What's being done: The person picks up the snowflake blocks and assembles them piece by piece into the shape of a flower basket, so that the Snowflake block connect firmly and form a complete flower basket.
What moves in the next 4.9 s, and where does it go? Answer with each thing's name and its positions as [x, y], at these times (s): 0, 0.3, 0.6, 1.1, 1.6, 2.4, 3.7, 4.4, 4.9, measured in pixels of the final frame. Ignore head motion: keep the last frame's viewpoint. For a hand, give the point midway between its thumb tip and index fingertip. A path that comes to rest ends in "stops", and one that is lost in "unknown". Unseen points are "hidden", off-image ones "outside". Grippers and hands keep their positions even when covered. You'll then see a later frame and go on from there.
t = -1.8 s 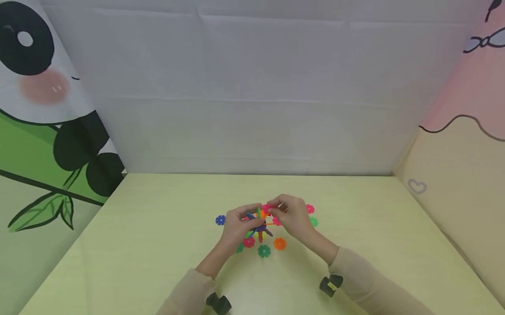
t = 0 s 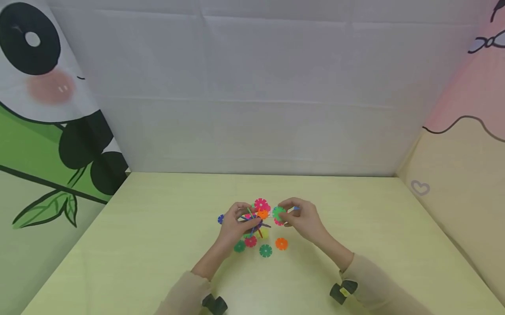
multicolored snowflake block assembly: [255, 223] [256, 224] [256, 224] [257, 222] [262, 229] [248, 231] [259, 226] stops
pink snowflake block: [261, 205] [262, 205] [262, 207] [263, 204] [258, 212] [243, 215] [252, 209] stops
light green snowflake block: [279, 213] [275, 213] [274, 212] [272, 211] [270, 213] [256, 216] [265, 208] stops
dark blue snowflake block: hidden hidden hidden hidden hidden [301, 218] [276, 216] stops
left hand: [249, 213] [250, 214] [250, 214] [252, 211] [256, 217] [242, 220] [252, 214] stops
right hand: [272, 211] [268, 211] [267, 211] [265, 211] [263, 211] [291, 218] [268, 213] stops

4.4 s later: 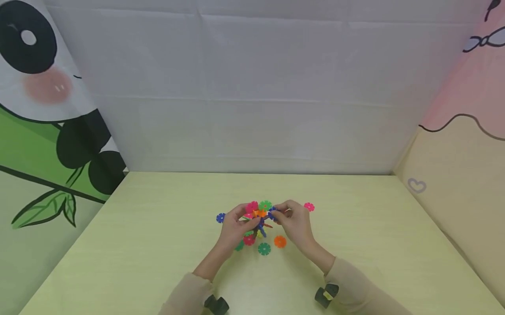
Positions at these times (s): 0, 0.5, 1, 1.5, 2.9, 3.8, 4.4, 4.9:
pink snowflake block: [252, 207] [253, 207] [252, 204] [251, 205] [247, 200] [251, 203] [251, 212] [239, 216]
light green snowflake block: [265, 207] [265, 205] [264, 204] [264, 203] [261, 197] [264, 199] [262, 206] [248, 207]
dark blue snowflake block: [273, 214] [272, 212] [271, 210] [270, 210] [271, 205] [270, 207] [273, 208] [261, 208]
right hand: [265, 211] [265, 210] [263, 208] [262, 207] [264, 203] [264, 204] [265, 205] [270, 221]

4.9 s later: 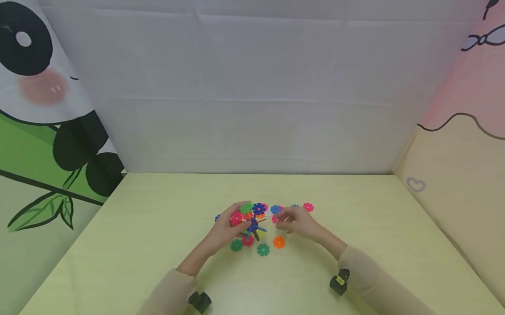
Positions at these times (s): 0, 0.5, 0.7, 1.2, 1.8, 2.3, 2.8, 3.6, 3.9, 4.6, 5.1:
pink snowflake block: [237, 218] [234, 216] [235, 217] [241, 217] [241, 218] [239, 218] [243, 223] [234, 232] [236, 230] stops
light green snowflake block: [246, 208] [244, 206] [245, 207] [252, 207] [250, 208] [249, 208] [250, 212] [240, 220] [241, 219] stops
orange snowflake block: [279, 242] [280, 241] [279, 232] [278, 213] [273, 215] [269, 213] [272, 212] [263, 218] [264, 216] [263, 210] [263, 209]
pink snowflake block: [308, 207] [308, 207] [308, 207] [308, 207] [308, 207] [308, 207] [308, 207] [308, 206] [309, 206] [276, 215] [277, 213]
right hand: [268, 223] [272, 241] [272, 230] [269, 211] [264, 212] [262, 213] [264, 211] [299, 205] [298, 206] [265, 214] [266, 211]

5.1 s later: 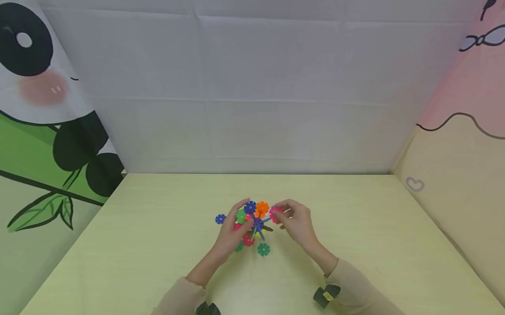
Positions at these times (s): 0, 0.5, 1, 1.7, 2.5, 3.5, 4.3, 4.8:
pink snowflake block: [238, 227] hidden hidden hidden [247, 251] [252, 242] [254, 240] [256, 239]
light green snowflake block: [241, 215] [243, 219] [238, 220] [241, 226] hidden hidden hidden hidden
dark blue snowflake block: [250, 207] [250, 209] [246, 209] [247, 214] [238, 222] [242, 216] stops
orange snowflake block: [263, 208] [262, 207] [259, 208] [259, 210] [249, 214] [251, 208] stops
pink snowflake block: [276, 213] [274, 211] [269, 211] [269, 213] [262, 217] [264, 208] [263, 206] [262, 204]
blue snowflake block: [296, 208] [296, 208] [296, 208] [296, 208] [295, 209] [276, 212] stops
right hand: [265, 211] [264, 210] [261, 211] [259, 213] [287, 205] [269, 212] [268, 210] [266, 209]

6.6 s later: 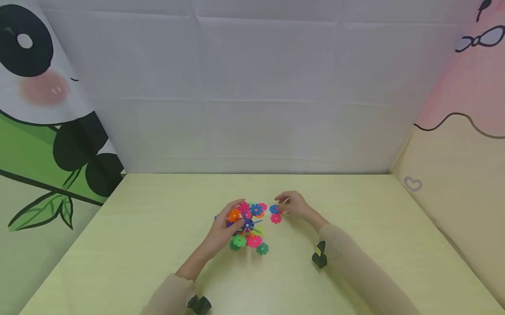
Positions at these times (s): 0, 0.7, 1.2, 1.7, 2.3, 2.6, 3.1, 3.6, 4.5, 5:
multicolored snowflake block assembly: [248, 225] [249, 223] [252, 218] [254, 216] [253, 214] [254, 215] [255, 216] [254, 215] [260, 226] [247, 224]
pink snowflake block: [255, 241] [257, 240] [262, 233] [264, 232] [265, 228] [266, 230] [266, 232] [266, 230] [275, 231] [263, 229]
light green snowflake block: [240, 241] [242, 240] [248, 234] [250, 234] [252, 233] [252, 234] [255, 235] [254, 234] [269, 242] [255, 240]
dark blue snowflake block: hidden hidden hidden hidden [240, 221] [241, 221] [243, 222] [242, 221] [256, 241] [242, 239]
pink snowflake block: [244, 207] [245, 207] [246, 202] [248, 202] [247, 200] [249, 201] [251, 202] [250, 201] [246, 218] [233, 216]
blue snowflake block: [256, 209] [258, 208] [259, 202] [260, 201] [259, 199] [261, 201] [263, 202] [261, 201] [256, 211] [242, 209]
blue snowflake block: [275, 209] [278, 208] [275, 207] [270, 207] [269, 205] [270, 206] [270, 208] [269, 207] [268, 211] [254, 208]
left hand: [239, 209] [240, 208] [241, 204] [242, 203] [244, 203] [245, 204] [248, 205] [247, 205] [252, 210] [238, 209]
right hand: [270, 204] [271, 207] [268, 205] [263, 207] [262, 205] [262, 206] [263, 207] [261, 207] [261, 208] [268, 214]

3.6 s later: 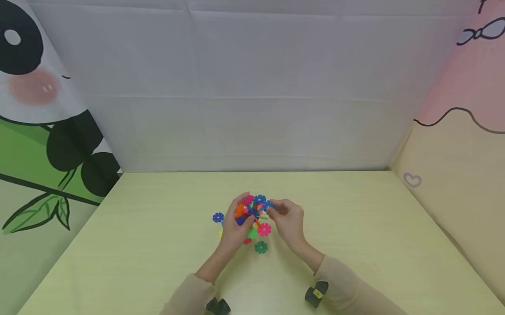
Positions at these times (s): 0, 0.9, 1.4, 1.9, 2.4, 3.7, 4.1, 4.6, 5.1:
multicolored snowflake block assembly: [252, 214] [258, 225] [245, 223] [246, 223] [250, 220] [256, 209] stops
pink snowflake block: [264, 229] [274, 230] [262, 228] [262, 228] [268, 224] [273, 213] [272, 219] [275, 219] [272, 221]
light green snowflake block: [252, 233] [268, 241] [254, 239] [254, 239] [260, 235] [267, 225] [263, 229] [265, 227] [260, 225]
dark blue snowflake block: [241, 220] [254, 240] [240, 238] [241, 238] [246, 234] [253, 225] [250, 229] [252, 226] [247, 222]
pink snowflake block: [249, 200] [245, 217] [231, 215] [231, 215] [235, 213] [241, 205] [242, 206] [246, 205] hidden
blue snowflake block: [260, 199] [254, 210] [240, 208] [240, 208] [244, 204] [250, 196] [251, 200] hidden hidden
blue snowflake block: [267, 206] [266, 209] [252, 207] [252, 207] [257, 204] [262, 193] [264, 198] [268, 200] [267, 203]
pink snowflake block: [276, 217] [276, 217] [276, 217] [277, 216] [271, 208] [270, 198] hidden hidden hidden
left hand: [246, 204] [250, 209] [236, 208] [236, 209] [240, 205] [245, 197] [248, 201] [244, 207] [243, 206]
right hand: [260, 205] [259, 207] [267, 212] [269, 216] [264, 205] [263, 199] [261, 197] [266, 202] [265, 202]

